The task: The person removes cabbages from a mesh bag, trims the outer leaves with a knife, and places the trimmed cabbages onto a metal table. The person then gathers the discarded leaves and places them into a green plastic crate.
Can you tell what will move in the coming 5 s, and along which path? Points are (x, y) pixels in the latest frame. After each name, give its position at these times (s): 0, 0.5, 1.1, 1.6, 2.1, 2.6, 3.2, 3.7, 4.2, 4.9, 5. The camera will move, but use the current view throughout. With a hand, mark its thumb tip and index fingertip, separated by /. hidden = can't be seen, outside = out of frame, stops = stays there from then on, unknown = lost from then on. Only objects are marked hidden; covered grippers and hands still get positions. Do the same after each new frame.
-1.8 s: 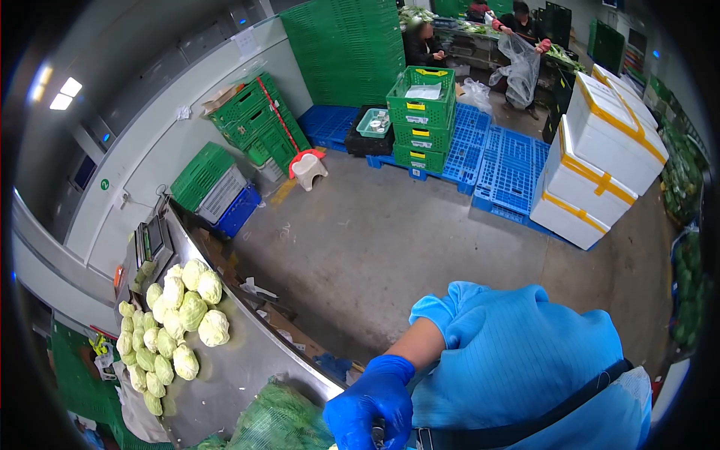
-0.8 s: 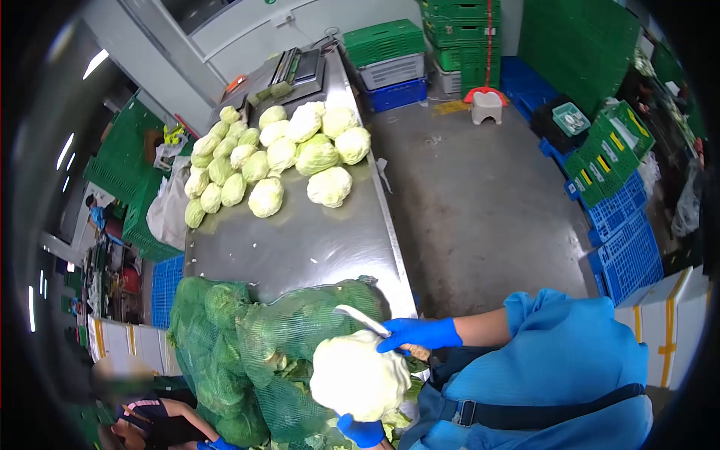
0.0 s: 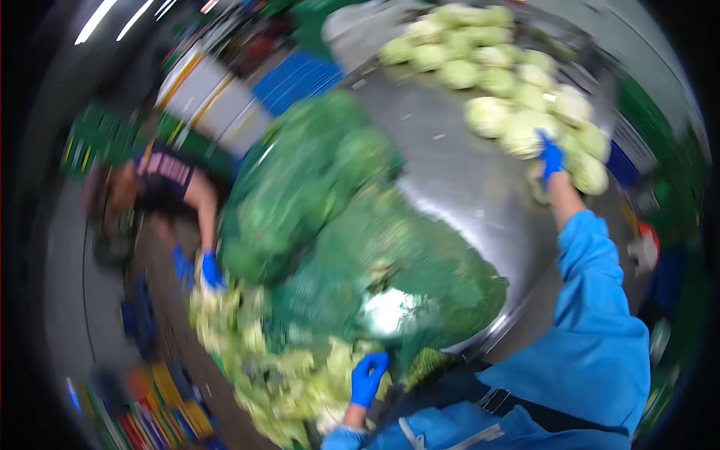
curved knife: (457, 296) (368, 293) (321, 410) (340, 298) (427, 254) (392, 335) (307, 404) (332, 411) hidden hidden hidden
green cabbage: hidden hidden hidden (368, 268) (374, 267) (340, 331) (297, 424) (302, 426) (299, 419) (298, 410) (293, 411)
green mesh bag: (388, 276) (388, 276) (388, 276) (382, 289) (395, 287) (380, 290) stops
pile of loose cabbage leaves: (315, 382) (311, 391) (258, 410) (260, 424) stops
left hand: (386, 364)/(383, 355) (374, 392)/(360, 374) (289, 422)/(275, 411) (301, 394)/(296, 384) (350, 273)/(343, 252) (317, 315)/(323, 302) (300, 425)/(284, 413) (321, 432)/(288, 410) (326, 425)/(290, 405) (305, 414)/(284, 383) (299, 419)/(279, 391)
right hand: (539, 134)/(535, 135) (376, 314)/(364, 308) (337, 418)/(324, 410) (352, 320)/(348, 306) (417, 283)/(421, 271) (382, 352)/(386, 323) (323, 411)/(301, 401) (349, 422)/(341, 414) (336, 417)/(334, 410) (345, 397)/(346, 391) (345, 399)/(347, 394)

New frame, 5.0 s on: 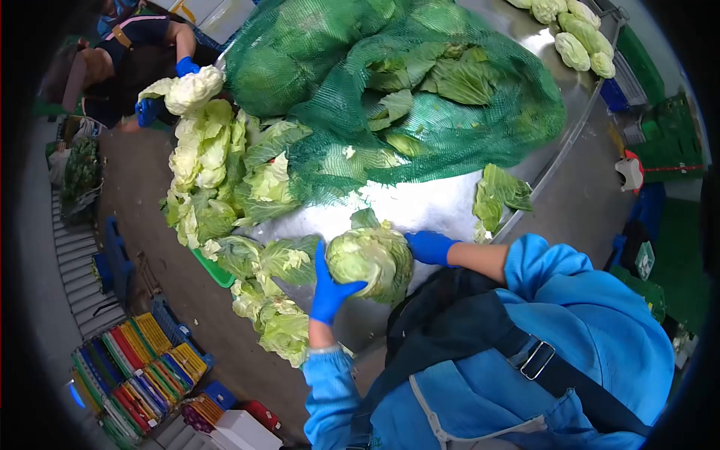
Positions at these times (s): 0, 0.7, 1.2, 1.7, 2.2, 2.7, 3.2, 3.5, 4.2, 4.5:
curved knife: hidden (372, 254) (372, 233) (364, 214) (391, 185) (409, 270) (367, 248) (344, 236) (354, 262) (385, 262)
green cabbage: (364, 261) (370, 285) (355, 269) (358, 258) (347, 283) (356, 284) (352, 282) (367, 290) (379, 307) (354, 293)
left hand: (363, 282)/(323, 246) (358, 292)/(336, 268) (360, 276)/(330, 270) (368, 259)/(341, 266) (342, 304)/(336, 276) (354, 294)/(337, 275) (361, 284)/(335, 274) (386, 302)/(344, 280) (372, 301)/(337, 285) (345, 299)/(339, 287)
right hand: (410, 246)/(408, 240) (390, 259)/(377, 247) (374, 245)/(370, 235) (378, 230)/(376, 215) (405, 204)/(402, 188) (386, 267)/(397, 255) (353, 249)/(344, 239) (359, 229)/(355, 218) (371, 282)/(364, 272) (385, 272)/(373, 259)

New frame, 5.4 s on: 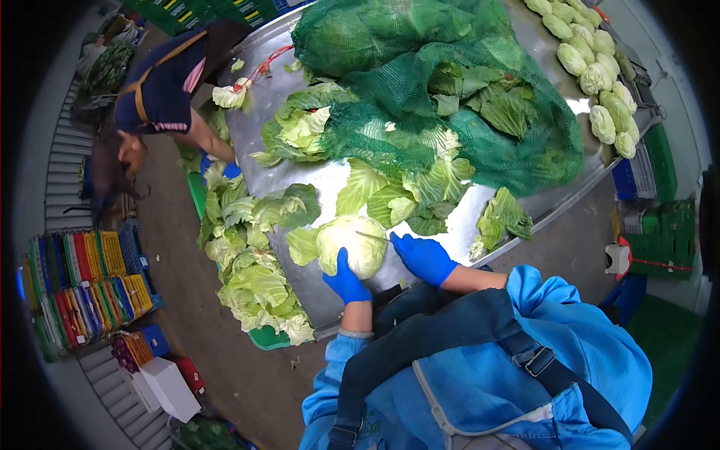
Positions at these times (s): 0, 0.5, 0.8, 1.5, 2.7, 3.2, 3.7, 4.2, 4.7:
curved knife: (377, 237) (372, 225) (397, 187) (396, 208) (388, 191) (423, 236) (392, 242) (410, 225) (397, 207)
green cabbage: (352, 246) (357, 256) (356, 253) (350, 242) (311, 233) (354, 250) (362, 246) (361, 246) (365, 241)
left hand: (343, 249)/(334, 247) (349, 265)/(333, 258) (334, 275)/(324, 252) (334, 267)/(316, 241) (296, 255)/(314, 228) (313, 255)/(323, 232) (353, 247)/(342, 243) (354, 248)/(342, 244) (360, 255)/(327, 239)
right hand: (403, 251)/(396, 238) (387, 236)/(388, 216) (406, 202)/(408, 191) (386, 224)/(390, 197) (398, 240)/(392, 205) (395, 215)/(392, 210) (405, 253)/(404, 249) (408, 229)/(409, 223) (398, 218)/(396, 202)

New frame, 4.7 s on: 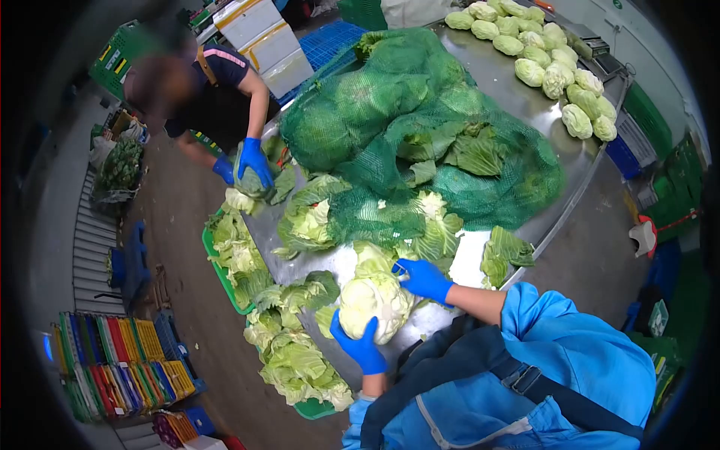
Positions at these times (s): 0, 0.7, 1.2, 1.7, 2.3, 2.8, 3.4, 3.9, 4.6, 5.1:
curved knife: (398, 273) (362, 286) (370, 288) (381, 276) (404, 267) (414, 330) (566, 172) (581, 101) (482, 152) (478, 197)
green cabbage: (374, 307) (375, 314) (382, 315) (383, 322) (371, 340) (346, 327) (532, 173) (580, 80) (576, 73) (576, 73)
green cabbage: hidden hidden hidden hidden hidden hidden hidden hidden (417, 161) (458, 220)
left hand: (371, 320)/(342, 312) (366, 321)/(344, 307) (375, 322)/(349, 308) (373, 334)/(349, 312) (345, 355)/(350, 322) (340, 340)/(350, 311) (489, 215)/(479, 204) (462, 194)/(459, 194) (403, 165)/(403, 167) (440, 245)/(422, 231)
right hand: (401, 282)/(397, 269) (387, 303)/(383, 278) (396, 306)/(388, 281) (398, 303)/(392, 284) (410, 283)/(410, 271) (397, 354)/(390, 310) (568, 174)/(552, 174) (588, 83)/(584, 83) (491, 166)/(481, 163) (476, 221)/(465, 196)

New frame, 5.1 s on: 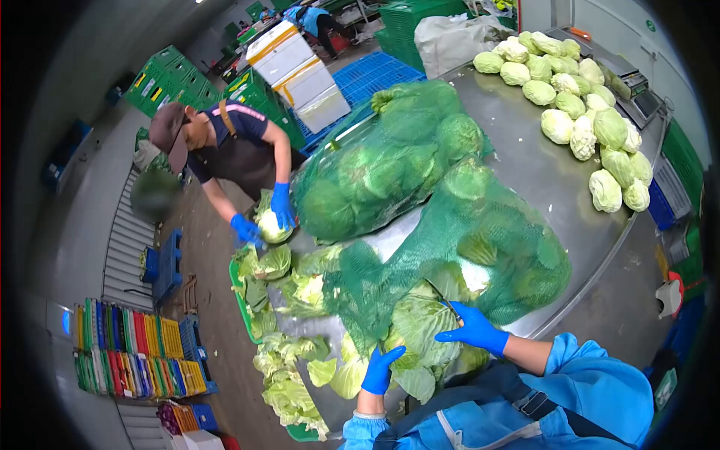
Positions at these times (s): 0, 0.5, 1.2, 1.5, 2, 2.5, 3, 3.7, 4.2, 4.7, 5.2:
curved knife: (450, 309) (437, 335) (420, 364) (405, 348) (406, 340) (411, 342) hidden hidden (360, 344) (403, 357) (418, 370)
green cabbage: (425, 328) (371, 363) (379, 355) (379, 351) (384, 346) (378, 355) (347, 383) (379, 384) (345, 400) (371, 385) (384, 388)
left hand: (401, 349)/(393, 330) (384, 383)/(369, 366) (400, 372)/(379, 356) (401, 366)/(382, 349) (406, 361)/(383, 344) (379, 370)/(354, 339) (345, 400)/(321, 379) (382, 392)/(353, 380) (328, 420)/(317, 387) (356, 404)/(337, 384) (373, 405)/(348, 381)
right hand: (437, 337)/(440, 304) (391, 376)/(390, 351) (431, 378)/(428, 364) (414, 370)/(412, 360) (414, 357)/(416, 354) (421, 356)/(423, 353) (411, 354)/(412, 346) (396, 360)/(401, 357) (369, 364)/(372, 357) (386, 386)/(390, 365) (401, 395)/(402, 366)

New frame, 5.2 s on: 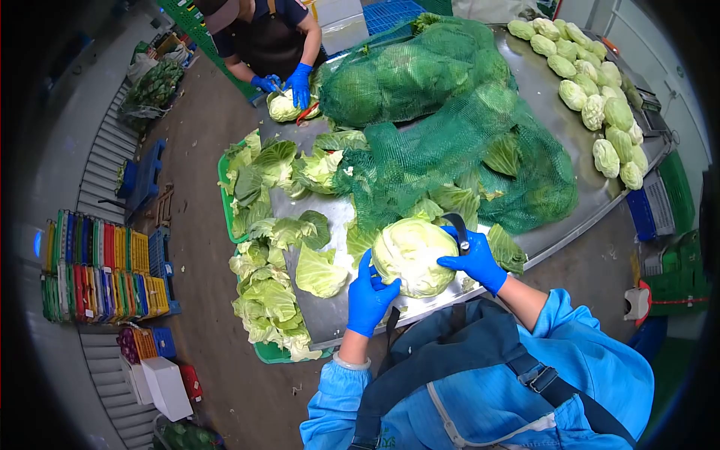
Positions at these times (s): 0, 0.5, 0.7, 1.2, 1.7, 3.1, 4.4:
curved knife: (459, 232) (476, 217) (471, 227) (419, 295) (417, 303) (431, 237) (444, 233)
green cabbage: (415, 256) (434, 249) (418, 245) (395, 302) (398, 309) (415, 292) (430, 278)
left hand: (397, 282)/(369, 250) (367, 277)/(355, 260) (374, 276)/(357, 250) (382, 307)/(370, 283) (385, 315)/(375, 293) (384, 288)/(375, 269) (406, 282)/(386, 262)
right hand: (438, 262)/(439, 230) (467, 234)/(442, 237) (456, 239)/(441, 244) (449, 302)/(442, 290) (444, 307)/(446, 299) (442, 278)/(429, 257) (456, 245)/(435, 257)

